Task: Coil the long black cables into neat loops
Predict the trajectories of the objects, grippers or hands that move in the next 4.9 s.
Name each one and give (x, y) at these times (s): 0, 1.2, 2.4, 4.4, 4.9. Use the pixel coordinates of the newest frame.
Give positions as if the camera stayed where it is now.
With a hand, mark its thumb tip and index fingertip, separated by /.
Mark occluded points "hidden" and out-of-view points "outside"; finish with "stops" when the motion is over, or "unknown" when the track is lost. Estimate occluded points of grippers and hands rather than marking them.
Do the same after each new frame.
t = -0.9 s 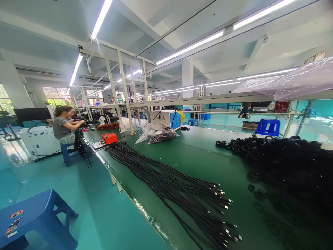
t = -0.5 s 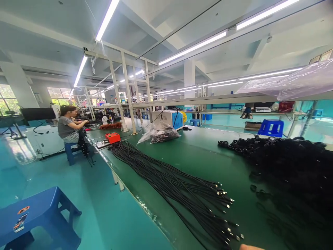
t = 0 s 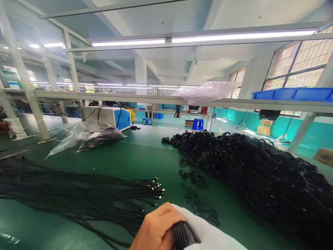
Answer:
black cable: (183, 235) (191, 233) (196, 223) hidden (187, 224)
left hand: (174, 225)/(187, 233) (179, 220)/(180, 219) (183, 208)/(183, 206) (188, 245)/(189, 214) outside/(187, 220)
right hand: (185, 226)/(174, 218) (184, 240)/(173, 237) (193, 218)/(182, 220) unknown

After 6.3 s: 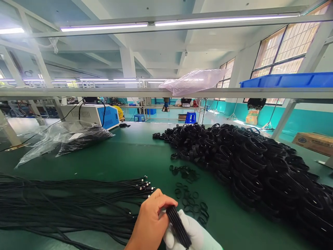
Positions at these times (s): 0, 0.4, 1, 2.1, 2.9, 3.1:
black cable: (178, 226) (173, 224) (169, 227) hidden hidden hidden
black cable: hidden hidden hidden (88, 215) (147, 218) (171, 219)
left hand: (168, 211)/(179, 210) (168, 210)/(174, 206) (158, 212)/(173, 208) (81, 227)/(94, 223) (138, 194)/(142, 187) (169, 209)/(168, 219)
right hand: (178, 208)/(168, 237) (176, 200)/(159, 219) (169, 239)/(158, 225) unknown

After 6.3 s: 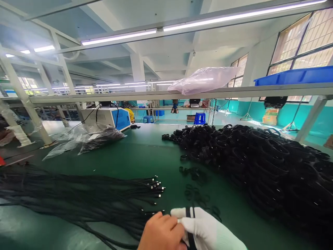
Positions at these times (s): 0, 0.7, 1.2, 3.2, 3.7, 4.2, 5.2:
black cable: (190, 226) (196, 208) (191, 214) hidden outside (180, 236) (186, 236)
left hand: (185, 235)/(177, 239) (164, 218)/(172, 221) (173, 230)/(174, 239) unknown
right hand: (184, 217)/(174, 211) (198, 193)/(188, 184) (186, 205)/(178, 196) unknown

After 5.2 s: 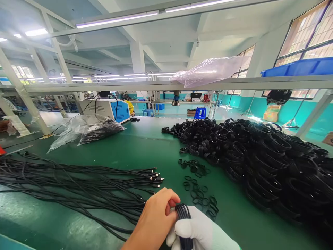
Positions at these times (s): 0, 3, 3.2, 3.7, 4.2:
black cable: (184, 224) (184, 217) (184, 217) (200, 211) (190, 217)
left hand: (172, 213)/(180, 207) (180, 246)/(187, 210) (181, 240)/(184, 221) (183, 198)/(184, 199) (176, 203)/(190, 202)

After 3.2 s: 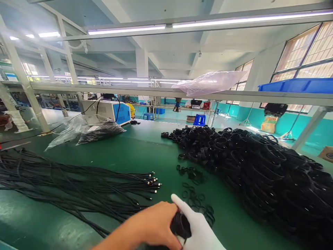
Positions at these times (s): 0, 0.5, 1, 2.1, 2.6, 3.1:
black cable: (182, 225) (197, 219) (187, 226) (178, 211) (177, 218) (174, 221)
left hand: (177, 249)/(181, 229) (181, 205)/(182, 206) (173, 210)/(188, 209) (173, 199)/(171, 206) (170, 212)/(172, 214) (163, 207)/(174, 206)
right hand: (172, 233)/(170, 202) (195, 231)/(185, 210) (187, 210)/(174, 225) (177, 225)/(169, 202) (174, 234)/(167, 217) (175, 223)/(163, 215)

